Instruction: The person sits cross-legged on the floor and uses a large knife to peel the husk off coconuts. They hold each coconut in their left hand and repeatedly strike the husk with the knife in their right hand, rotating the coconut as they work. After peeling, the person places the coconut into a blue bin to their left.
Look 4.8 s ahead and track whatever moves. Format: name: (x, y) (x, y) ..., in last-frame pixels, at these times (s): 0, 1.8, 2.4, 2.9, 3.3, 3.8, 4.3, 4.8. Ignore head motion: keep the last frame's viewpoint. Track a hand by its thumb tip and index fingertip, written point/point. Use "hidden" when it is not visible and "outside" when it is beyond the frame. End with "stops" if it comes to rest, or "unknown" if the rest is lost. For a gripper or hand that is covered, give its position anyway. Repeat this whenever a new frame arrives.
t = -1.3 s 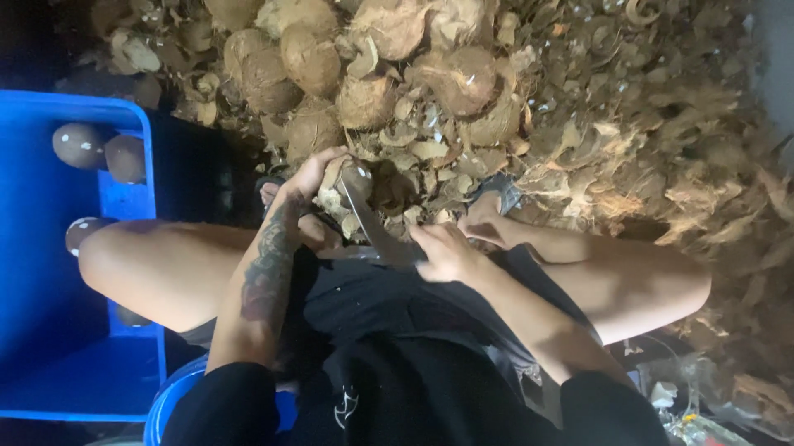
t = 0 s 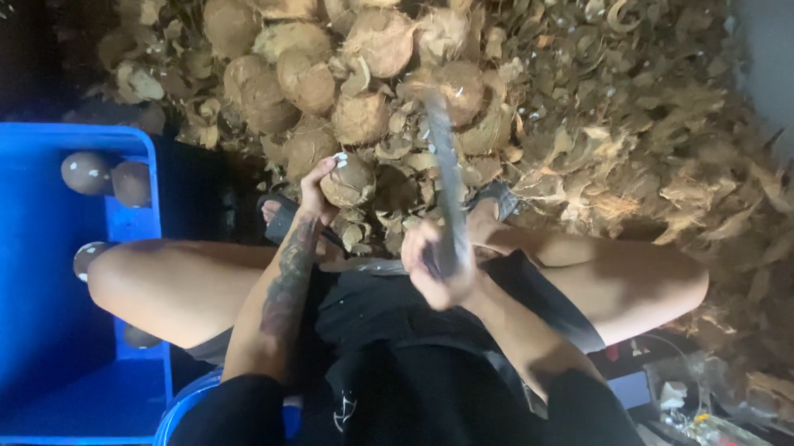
round brown coconut with white chipped spots: (347, 180) (331, 184) (337, 183) (333, 182) (336, 178) (349, 180) (344, 173) (348, 185)
large curved knife: (448, 198) (472, 277) (480, 287) (465, 210) (397, 209) (433, 237) (493, 314) (491, 267)
left hand: (329, 162)/(339, 157) (307, 156)/(333, 159) (320, 152)/(335, 158) (314, 157)/(334, 159) (300, 154)/(342, 142) (334, 152)/(346, 161) (320, 147)/(344, 155) (333, 152)/(350, 161)
right hand: (433, 227)/(421, 229) (424, 258)/(426, 264) (403, 245)/(409, 239) (425, 247)/(424, 247) (403, 261)/(409, 253) (395, 251)/(397, 257) (408, 256)/(412, 257) (407, 262)/(413, 274)

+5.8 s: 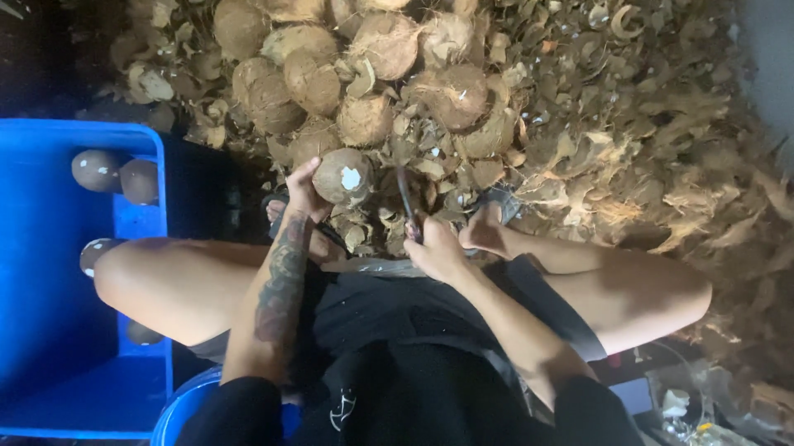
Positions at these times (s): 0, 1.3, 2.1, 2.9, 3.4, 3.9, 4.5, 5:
large curved knife: (408, 204) (499, 221) (381, 216) (397, 213) (416, 206) (393, 215) (418, 209) (383, 223)
right hand: (407, 251)/(412, 249) (414, 253)/(428, 259) (400, 257)/(403, 241) (395, 262)/(401, 262) (415, 250)/(420, 254) (399, 250)/(408, 262) (388, 275)/(396, 295) (400, 269)/(402, 268)

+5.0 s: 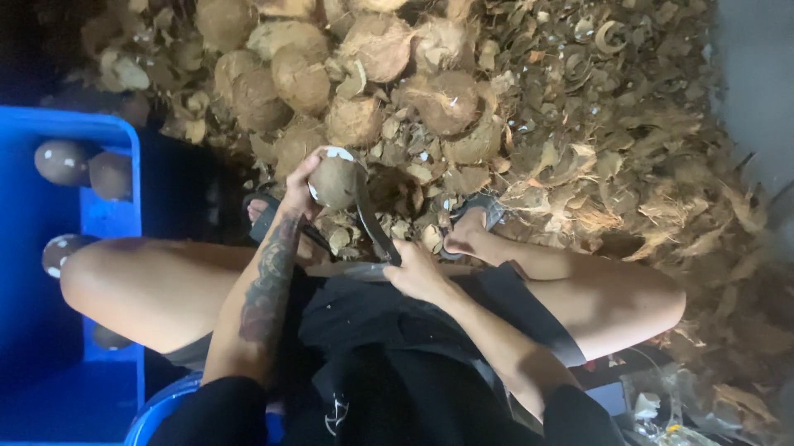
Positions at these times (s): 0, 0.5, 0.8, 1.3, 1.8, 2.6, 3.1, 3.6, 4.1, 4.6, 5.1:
round brown coconut with white chipped spots: (335, 178) (342, 179) (340, 181) (336, 173) (328, 174) (330, 186) (326, 162) (340, 170) (342, 170) (341, 178) (334, 169)
large curved knife: (372, 223) (496, 309) (379, 219) (486, 315) (471, 237) (366, 220) (406, 196) (392, 217) (379, 209) (487, 325) (377, 211)
left hand: (323, 159)/(335, 147) (338, 159)/(341, 149) (334, 158)/(346, 151) (319, 148)/(339, 152) (310, 148)/(331, 151) (324, 158)/(338, 161) (290, 145)/(326, 129) (322, 143)/(339, 143) (327, 146)/(337, 152) (326, 151)/(342, 156) (314, 143)/(336, 142)
right hand: (387, 270)/(389, 270) (439, 289)/(445, 292) (387, 278)/(396, 289) (392, 286)/(395, 287) (439, 260)/(431, 257) (394, 263)/(398, 248) (382, 236)/(387, 228) (388, 251)/(395, 246) (372, 237)/(378, 244) (401, 267)/(407, 274) (385, 259)/(388, 255)

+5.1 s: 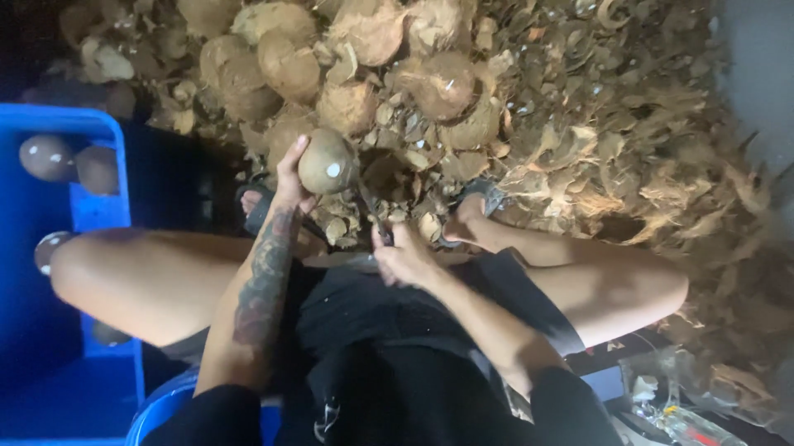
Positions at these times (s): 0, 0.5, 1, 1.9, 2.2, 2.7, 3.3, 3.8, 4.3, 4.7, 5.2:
round brown coconut with white chipped spots: (326, 162) (332, 179) (327, 173) (321, 159) (327, 164) (322, 162) (325, 165) (318, 149) (322, 160) (325, 165) (340, 173)
large curved knife: (371, 204) (381, 212) (504, 286) (374, 196) (368, 208) (411, 188) (370, 199) (404, 172) (379, 194) (375, 186) (390, 178)
left hand: (303, 137)/(327, 134) (314, 144)/(337, 144) (305, 146)/(331, 150) (300, 138)/(315, 139) (299, 136)/(326, 128) (273, 140)/(322, 119) (312, 152)/(312, 132) (280, 136)/(319, 125) (293, 134)/(321, 134) (303, 135)/(329, 137) (315, 147)/(347, 138)
right hand: (381, 254)/(385, 249) (386, 246)/(392, 250) (402, 268)/(406, 277) (377, 241)/(382, 254) (382, 245)/(388, 240) (396, 231)/(396, 219) (372, 228)/(379, 250) (379, 218)/(378, 205) (375, 229)/(377, 222) (372, 220)/(375, 210) (384, 216)/(386, 213)

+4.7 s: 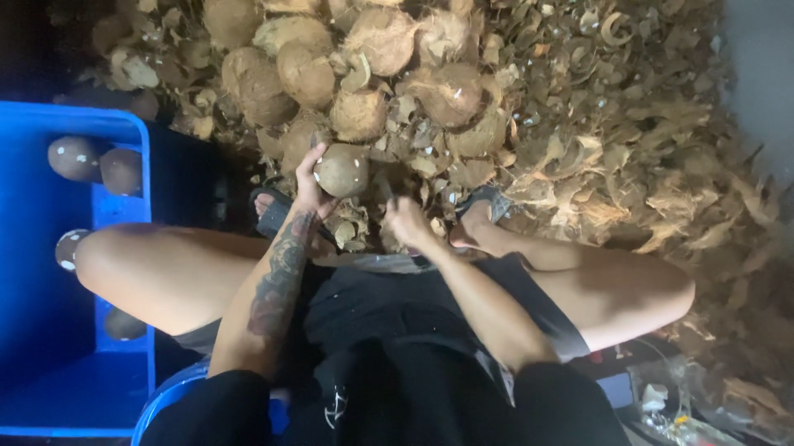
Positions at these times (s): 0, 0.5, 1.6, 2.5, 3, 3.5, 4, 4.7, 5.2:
round brown coconut with white chipped spots: (341, 171) (356, 179) (359, 179) (358, 178) (352, 192) (359, 192) (360, 189) (370, 181) (372, 180)
large curved knife: (388, 193) (402, 187) (389, 189) (410, 185) (377, 214) (371, 216) (371, 211) (394, 188) (399, 184)
left hand: (322, 142)/(346, 146) (333, 153)/(363, 146) (345, 150)/(364, 160) (341, 149)/(362, 147) (347, 160)/(361, 168) (351, 158)/(368, 165) (349, 153)/(364, 166) (356, 155)/(369, 160) (361, 155)/(368, 150)
right hand: (384, 226)/(387, 217) (395, 223)/(398, 220) (387, 222)/(391, 205) (398, 216)/(398, 208) (379, 238)/(389, 220) (373, 234)/(389, 215) (367, 231)/(386, 217) (385, 207)/(393, 209) (389, 205)/(399, 192)

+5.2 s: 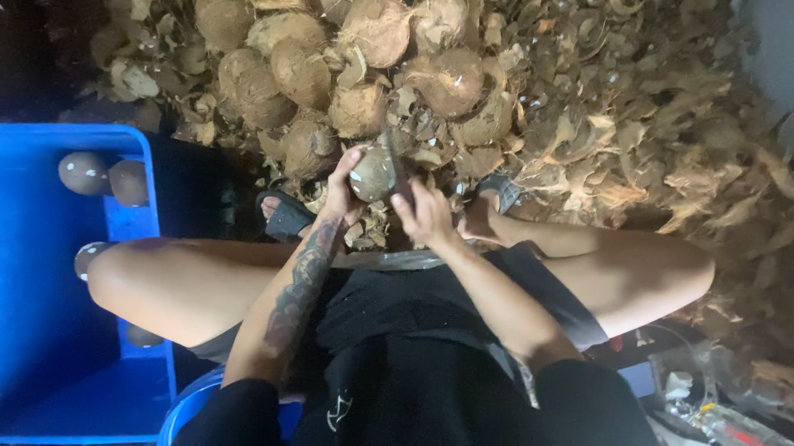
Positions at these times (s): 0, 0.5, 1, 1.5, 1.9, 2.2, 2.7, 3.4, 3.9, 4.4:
round brown coconut with white chipped spots: (373, 175) (383, 187) (390, 190) (368, 179) (376, 188) (361, 187) (395, 168) (384, 185) (371, 175) (378, 189)
large curved knife: (401, 177) (397, 196) (411, 198) (476, 152) (418, 195) (457, 165) (436, 156) (399, 202) (411, 188) (400, 202)
left hand: (359, 151)/(368, 144) (374, 175)/(379, 154) (381, 178)/(390, 160) (360, 173)/(364, 145) (386, 201)/(377, 158) (365, 211)/(370, 153) (397, 180)/(369, 145) (398, 220)/(394, 167) (372, 180)/(368, 149) (382, 197)/(381, 157)
right hand: (392, 199)/(402, 185) (393, 219)/(412, 200) (409, 225)/(427, 193) (460, 162)/(468, 163) (407, 200)/(420, 199) (442, 169)/(438, 181) (409, 158)/(408, 163) (415, 217)/(416, 204) (418, 213)/(421, 197) (411, 221)/(416, 198)

